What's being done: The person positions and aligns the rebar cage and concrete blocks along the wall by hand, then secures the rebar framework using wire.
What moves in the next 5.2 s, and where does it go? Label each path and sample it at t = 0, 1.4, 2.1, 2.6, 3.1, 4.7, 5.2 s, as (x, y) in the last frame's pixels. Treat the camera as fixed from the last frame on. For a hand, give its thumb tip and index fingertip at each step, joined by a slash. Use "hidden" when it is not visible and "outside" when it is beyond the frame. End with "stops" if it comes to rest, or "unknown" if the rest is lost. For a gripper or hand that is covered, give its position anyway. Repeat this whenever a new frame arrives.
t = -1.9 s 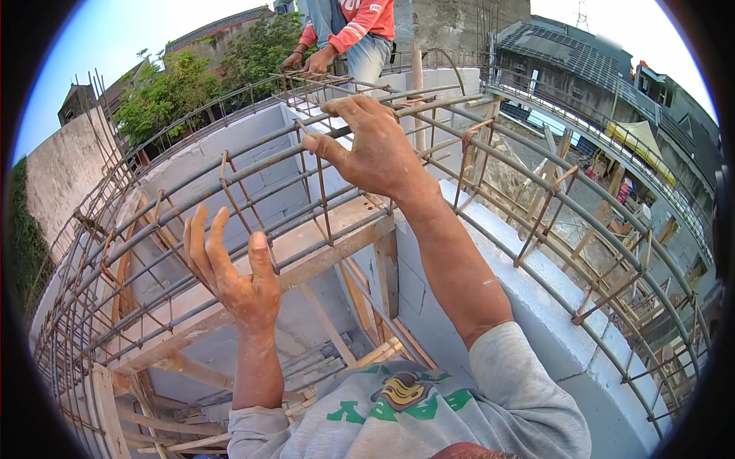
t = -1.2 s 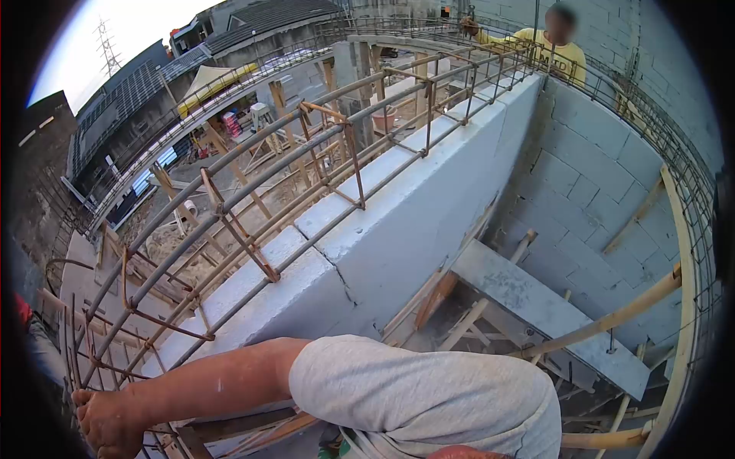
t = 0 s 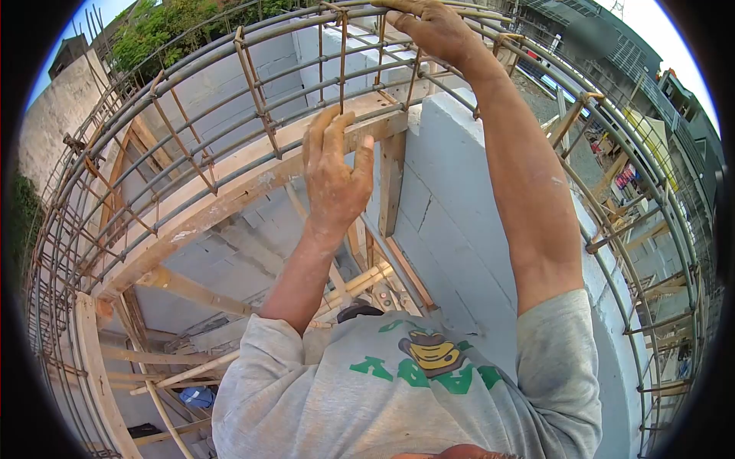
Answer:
long steel rebar cage: (597, 172) (613, 182) (616, 195) (616, 195) (616, 195) hidden hidden
left hand: (370, 141)/(349, 117) (374, 120)/(316, 104) (371, 130)/(316, 105) stops
right hand: (390, 17)/(379, 5) (425, 42)/(424, 13) (402, 170)/(404, 149) (385, 167)/(400, 138) (384, 157)/(402, 124) unknown

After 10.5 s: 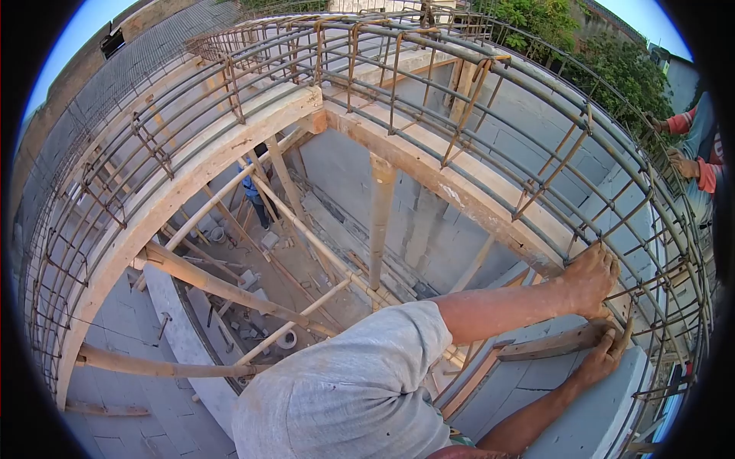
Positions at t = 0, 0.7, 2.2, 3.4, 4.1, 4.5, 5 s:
left hand: (604, 319)/(609, 260) (608, 317)/(615, 262) (609, 318)/(612, 267) (609, 321)/(612, 268) (618, 311)/(610, 265) stops
right hand: (615, 333)/(630, 321) (610, 340)/(631, 326) (604, 341)/(635, 333) (586, 347)/(601, 339) (582, 342)/(597, 336) stops

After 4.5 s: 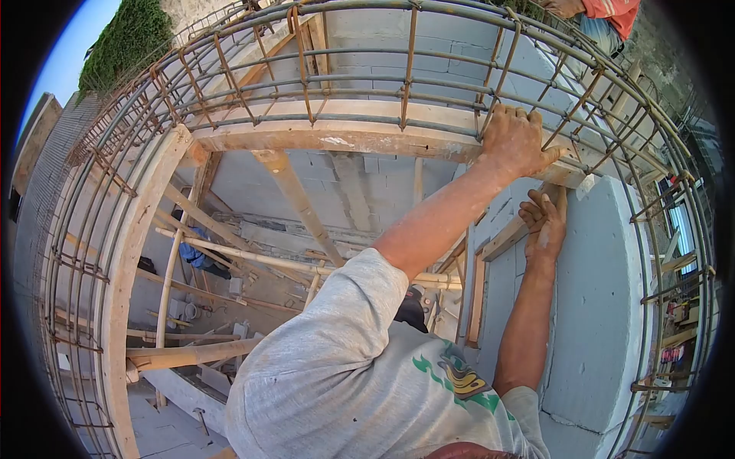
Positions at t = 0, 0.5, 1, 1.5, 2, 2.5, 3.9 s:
right hand: (545, 197)/(558, 184) (546, 198)/(558, 185) (549, 202)/(565, 191) (548, 197)/(567, 188) (570, 189)/(585, 174) (571, 149)/(574, 135) (573, 164)/(576, 147)

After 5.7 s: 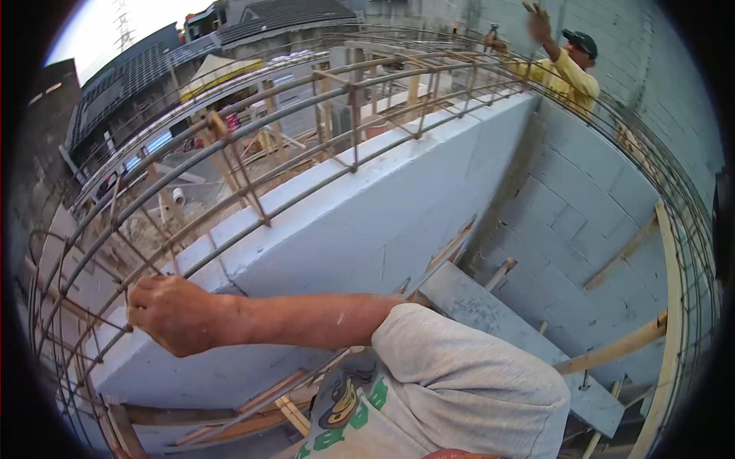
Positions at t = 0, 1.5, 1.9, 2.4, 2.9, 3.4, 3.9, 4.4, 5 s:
long steel rebar cage: hidden (170, 215) (166, 220) (169, 220) (165, 221) (167, 218) (167, 212) (147, 228) (173, 210)

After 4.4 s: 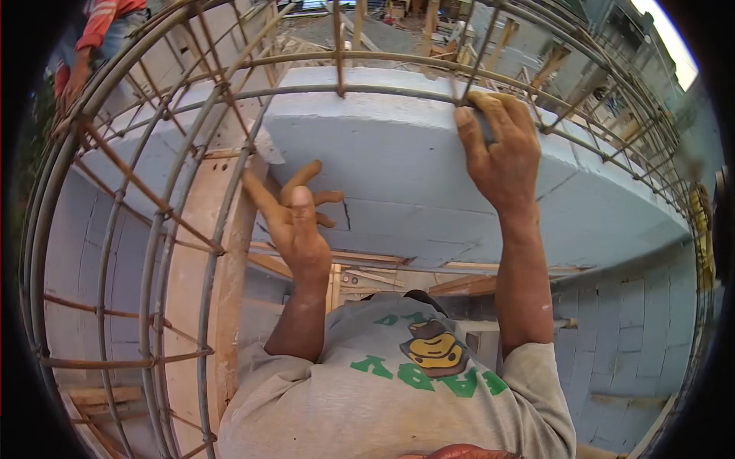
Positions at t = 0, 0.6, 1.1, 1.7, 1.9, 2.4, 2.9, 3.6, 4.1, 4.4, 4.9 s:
long steel rebar cage: (551, 69) (562, 80) (557, 79) (555, 74) (545, 71) (547, 70) (537, 49) (545, 66) (545, 66) (545, 66) hidden
left hand: (298, 190)/(253, 168) (232, 196)/(241, 188) (229, 111)/(245, 103) (209, 101)/(226, 95) (208, 100)/(225, 100) (178, 131)/(195, 144) (138, 231)/(170, 249) (139, 239)/(164, 227) (151, 253)/(172, 237) (155, 250)/(177, 235) (169, 270)/(191, 256)
right hand: (462, 113)/(475, 98) (465, 117)/(485, 110) (456, 109)/(477, 105) (455, 76)/(495, 56) (428, 36)/(477, 26) (432, 33)/(467, 22) (447, 43)/(477, 30) (253, 267)/(232, 224) (245, 306)/(223, 244) (247, 300)/(223, 240) (239, 303)/(227, 246)

